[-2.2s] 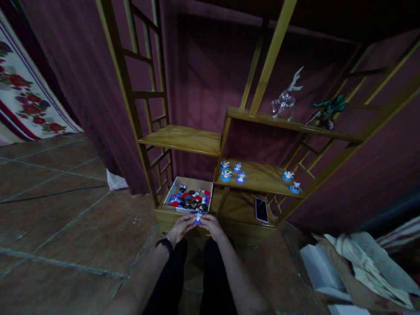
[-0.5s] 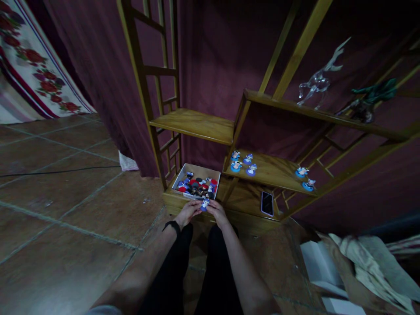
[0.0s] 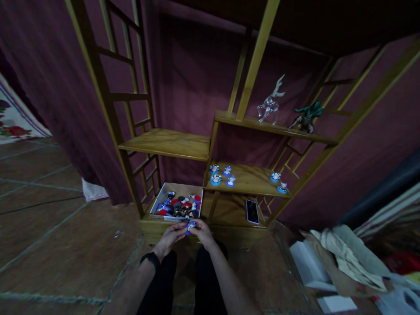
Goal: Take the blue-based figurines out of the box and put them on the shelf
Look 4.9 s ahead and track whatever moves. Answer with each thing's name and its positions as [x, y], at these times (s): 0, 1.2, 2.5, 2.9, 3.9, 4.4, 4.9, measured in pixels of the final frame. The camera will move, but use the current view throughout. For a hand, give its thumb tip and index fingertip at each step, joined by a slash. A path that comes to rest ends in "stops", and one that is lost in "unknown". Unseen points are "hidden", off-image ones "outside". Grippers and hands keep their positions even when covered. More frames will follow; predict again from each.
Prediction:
purple and white figurine with blue base: [190, 227] [192, 226] [263, 173] [262, 174] stops
left hand: [187, 229]/[187, 226] [188, 231]/[189, 225] [184, 226]/[185, 221] [185, 226]/[185, 221] [183, 226]/[184, 221] [183, 227]/[183, 221] [177, 223]/[177, 219]
right hand: [189, 229]/[190, 222] [190, 229]/[191, 223] [264, 175]/[263, 171] [264, 176]/[263, 171] [264, 176]/[263, 173] [270, 170]/[269, 164] [211, 219]/[207, 220]

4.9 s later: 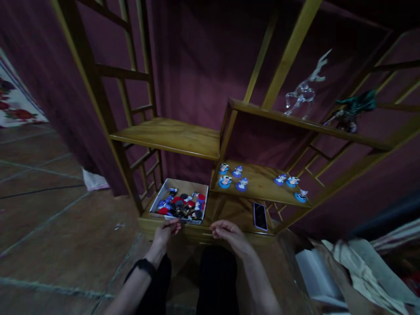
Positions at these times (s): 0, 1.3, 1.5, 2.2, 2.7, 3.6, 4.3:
purple and white figurine with blue base: [169, 199] [168, 191] [175, 191] [188, 199] [187, 196] stops
left hand: [178, 225]/[179, 220] [154, 191]/[153, 188] [156, 192]/[156, 188] [170, 215]/[173, 214] [172, 209]/[175, 210] [182, 198]/[182, 196] [183, 196]/[183, 196]
right hand: [219, 230]/[214, 229] [167, 201]/[165, 201] [178, 193]/[176, 191] [192, 200]/[194, 196] [190, 199]/[191, 196] [191, 195]/[193, 192] [189, 196]/[190, 190]

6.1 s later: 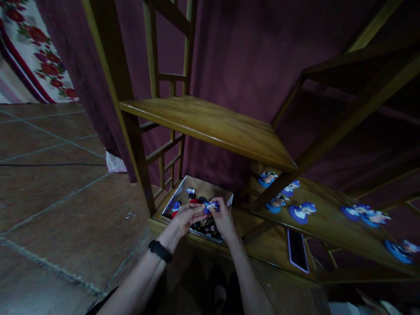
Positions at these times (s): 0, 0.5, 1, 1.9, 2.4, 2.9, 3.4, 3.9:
left hand: [206, 207]/[206, 207] [209, 207]/[207, 208] [207, 208]/[204, 208] [204, 207]/[204, 203] [206, 211]/[205, 207] [207, 205]/[203, 198] [209, 205]/[206, 199] [210, 208]/[207, 204]
right hand: [213, 209]/[212, 202] [211, 208]/[208, 205] [209, 211]/[205, 206] [209, 208]/[208, 208] [211, 210]/[211, 214] [211, 208]/[213, 196] [210, 209]/[209, 198] [212, 211]/[208, 201]

